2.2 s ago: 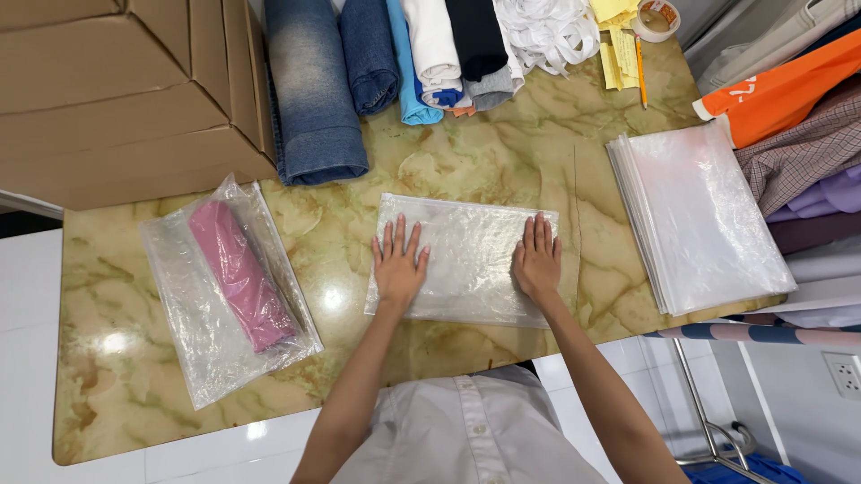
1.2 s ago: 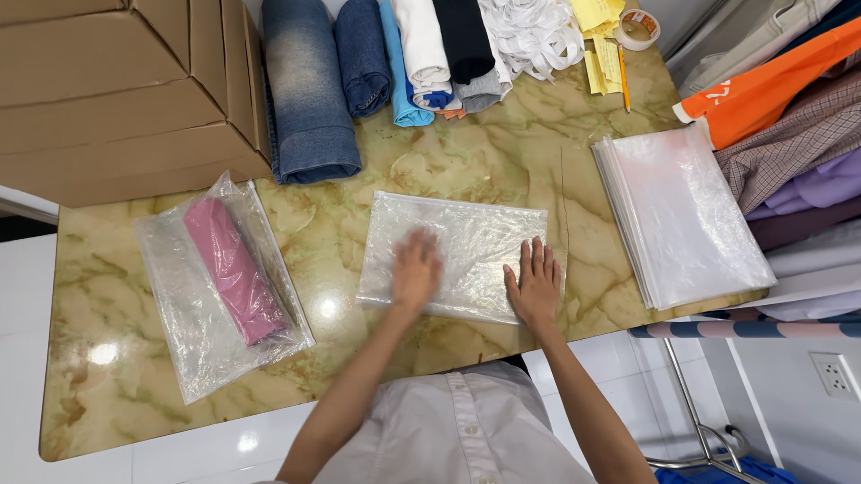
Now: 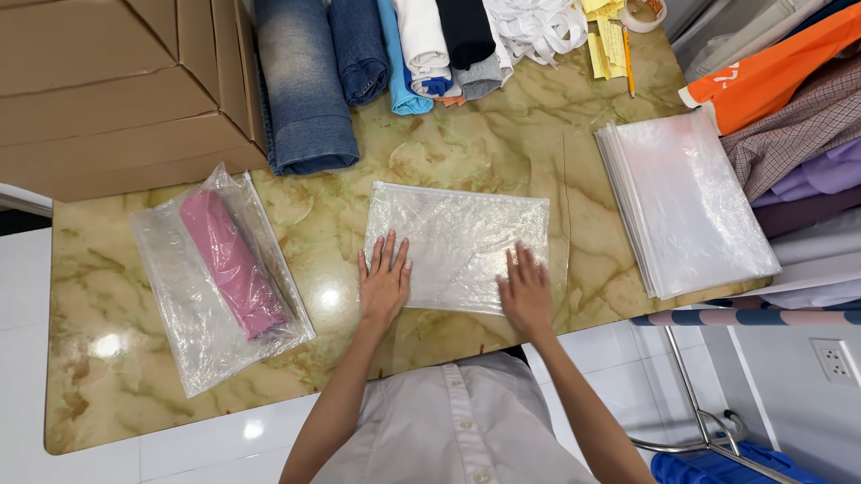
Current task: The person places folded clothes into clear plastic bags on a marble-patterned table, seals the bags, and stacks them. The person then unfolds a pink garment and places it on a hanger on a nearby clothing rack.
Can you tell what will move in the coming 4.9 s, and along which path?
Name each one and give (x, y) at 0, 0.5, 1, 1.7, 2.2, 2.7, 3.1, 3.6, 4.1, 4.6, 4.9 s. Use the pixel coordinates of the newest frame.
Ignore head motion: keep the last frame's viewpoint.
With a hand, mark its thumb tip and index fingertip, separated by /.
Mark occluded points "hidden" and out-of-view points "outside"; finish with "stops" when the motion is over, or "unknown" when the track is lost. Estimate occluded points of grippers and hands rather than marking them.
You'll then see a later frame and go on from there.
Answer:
folded clear plastic bag: (457, 249) (457, 249) (457, 249) (457, 249) (459, 256) (456, 254) (450, 249) (538, 215) (671, 209) (678, 207) (661, 215)
left hand: (410, 264)/(408, 240) (411, 265)/(410, 241) (413, 257)/(405, 236) (422, 220)/(415, 196) (385, 227)/(370, 219) (380, 209)/(381, 212) (379, 212)/(376, 213) (462, 166)/(462, 164) (614, 134)/(592, 134) (640, 119)/(618, 109) (612, 141)/(580, 125)
right hand: (496, 276)/(506, 250) (427, 251)/(429, 222) (500, 228)/(518, 205) (499, 227)/(514, 205) (549, 252)/(560, 250) (529, 268)/(545, 263) (515, 263)/(525, 268) (621, 239)/(630, 242) (720, 266)/(727, 276) (728, 267)/(737, 278) (695, 268)/(701, 277)

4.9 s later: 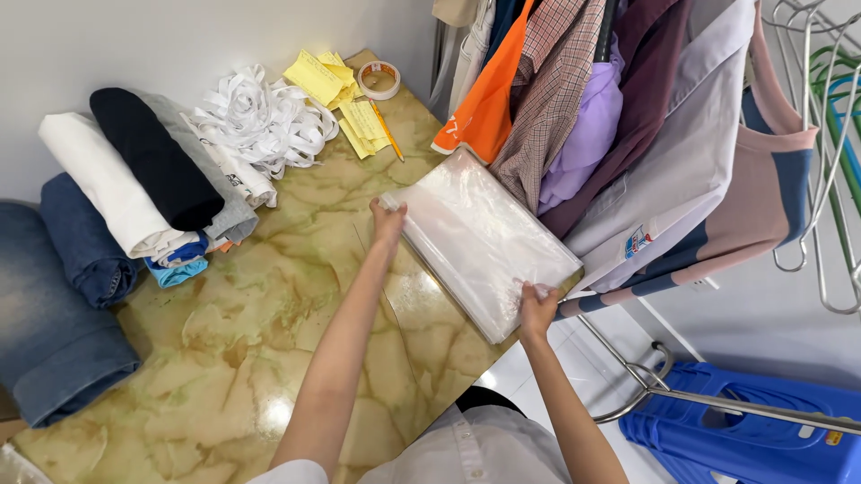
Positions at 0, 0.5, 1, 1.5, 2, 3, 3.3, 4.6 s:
left hand: (405, 201)/(375, 195) (422, 212)/(409, 187) (465, 258)/(451, 237) (465, 258)/(453, 235) (495, 264)/(491, 238) (483, 200)/(473, 179) (458, 195)/(447, 172) (520, 289)/(518, 266)
right hand: (527, 281)/(537, 285) (528, 278)/(545, 286) (499, 267)/(514, 244) (497, 261)/(520, 237) (499, 261)/(520, 237) (495, 265)/(502, 237) (495, 263)/(501, 236) (523, 275)/(530, 249)

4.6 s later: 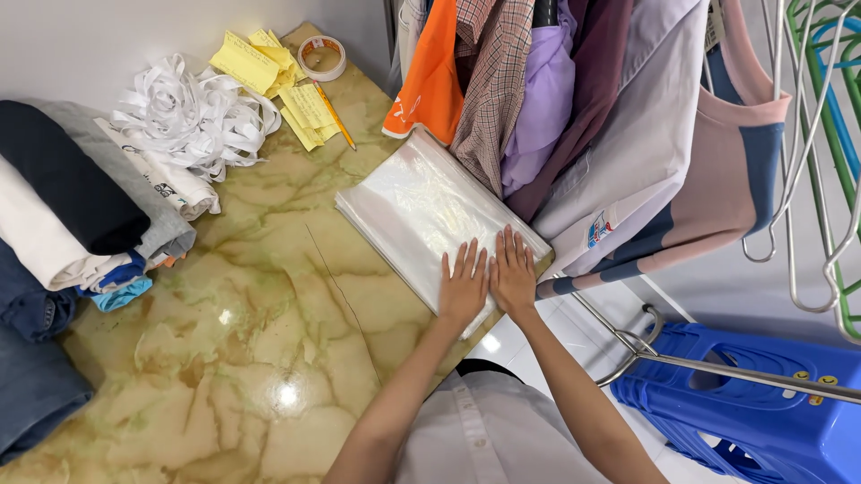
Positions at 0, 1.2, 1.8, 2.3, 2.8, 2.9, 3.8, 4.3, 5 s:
large clear zip bag: outside outside outside outside outside outside outside (186, 478) outside
left hand: (489, 276)/(486, 251) (220, 413)/(204, 409) outside outside outside outside outside/(172, 480) outside (215, 439)/(226, 426)
right hand: (492, 259)/(498, 232) (352, 336)/(359, 305) (290, 357)/(305, 315) (294, 367)/(304, 324) (210, 421)/(234, 379) (153, 473)/(193, 426) (265, 380)/(269, 376) (322, 325)/(323, 326) (235, 419)/(229, 410)

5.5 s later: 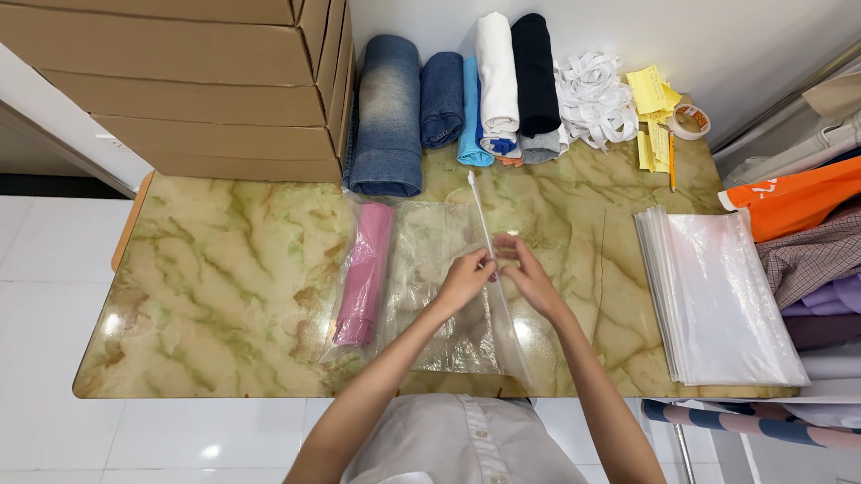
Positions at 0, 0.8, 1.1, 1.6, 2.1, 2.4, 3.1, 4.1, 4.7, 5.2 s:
large clear zip bag: (430, 285) (450, 285) (445, 289) (441, 289) (451, 286) (450, 274) (436, 277) (442, 276) (447, 272) (462, 283)
left hand: (495, 265)/(495, 271) (484, 236)/(465, 229) (491, 234)/(485, 223) (482, 226)/(484, 240) (431, 179)/(432, 191) (410, 166)/(410, 181) (475, 217)/(467, 238) (514, 258)/(512, 269) (481, 257)/(471, 245) (531, 245)/(543, 239)
right hand: (497, 269)/(493, 239) (514, 257)/(507, 248) (493, 240)/(489, 231) (483, 229)/(479, 249) (511, 254)/(519, 270) (562, 278)/(568, 294) (528, 288)/(543, 301) (503, 269)/(503, 264) (568, 272)/(582, 251) (496, 253)/(495, 248)

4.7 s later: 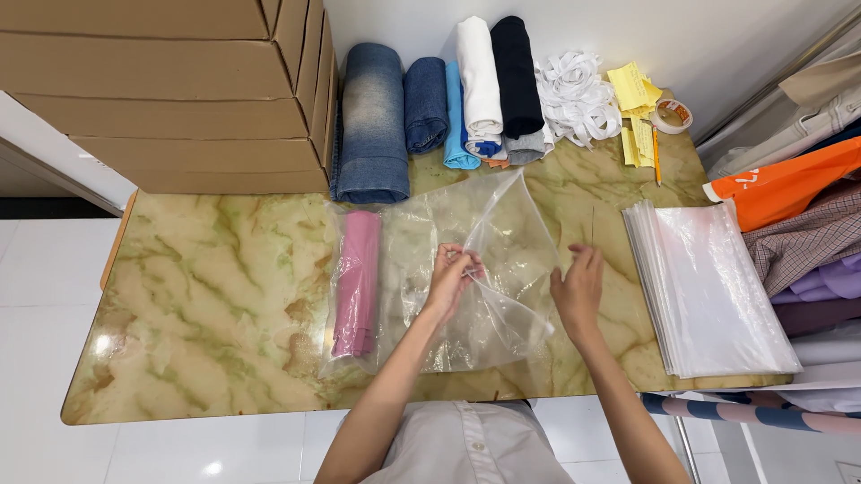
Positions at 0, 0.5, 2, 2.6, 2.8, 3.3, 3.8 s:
large clear zip bag: (439, 280) (455, 290) (472, 296) (468, 293) (480, 293) (457, 294) (457, 294)
rolled pink garment: (357, 284) (357, 284) (405, 280) (534, 286) (590, 298) (620, 258) (509, 181)
left hand: (472, 263)/(462, 251) (521, 249)/(533, 242) (365, 283)/(354, 263) (370, 280)/(354, 262) (371, 278)/(356, 260) (466, 258)/(458, 245) (543, 209)/(515, 189)
right hand: (559, 273)/(573, 252) (488, 258)/(486, 253) (414, 262)/(416, 271) (566, 267)/(564, 278) (593, 269)/(593, 280) (610, 252)/(606, 241) (535, 169)/(512, 176)

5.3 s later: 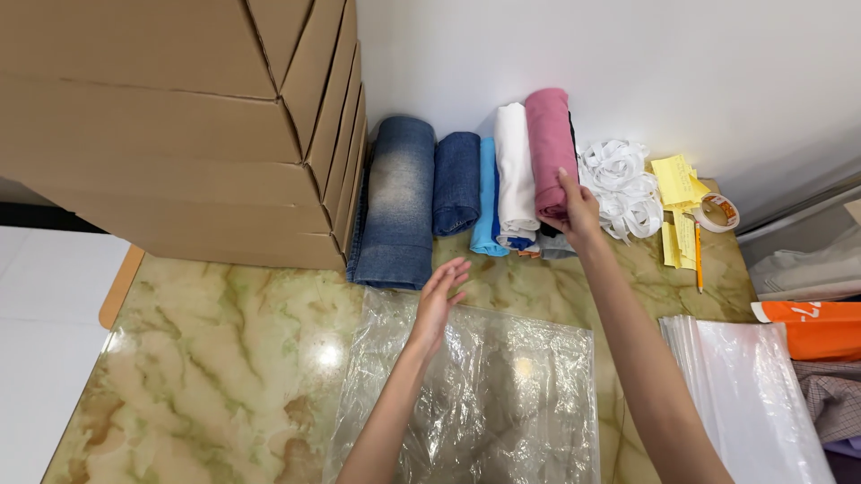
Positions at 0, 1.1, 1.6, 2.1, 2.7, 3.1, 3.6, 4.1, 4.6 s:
large clear zip bag: (464, 403) (464, 403) (464, 403) (464, 403) (468, 417) (466, 370) (459, 393) stops
left hand: (452, 269)/(463, 257) (434, 366)/(421, 339) (396, 323)/(382, 299) (385, 323)/(372, 299) (377, 320)/(372, 312) (351, 274)/(333, 258) (468, 410)/(456, 379) (381, 415)/(370, 386) (393, 419)/(381, 388)
right hand: (560, 170)/(564, 184) (537, 373)/(557, 350) (537, 377)/(555, 353) (492, 348)/(498, 317) (564, 374)/(572, 375) (573, 321)/(582, 315) (473, 415)/(477, 383) (500, 422)/(508, 398) (580, 448)/(603, 430)

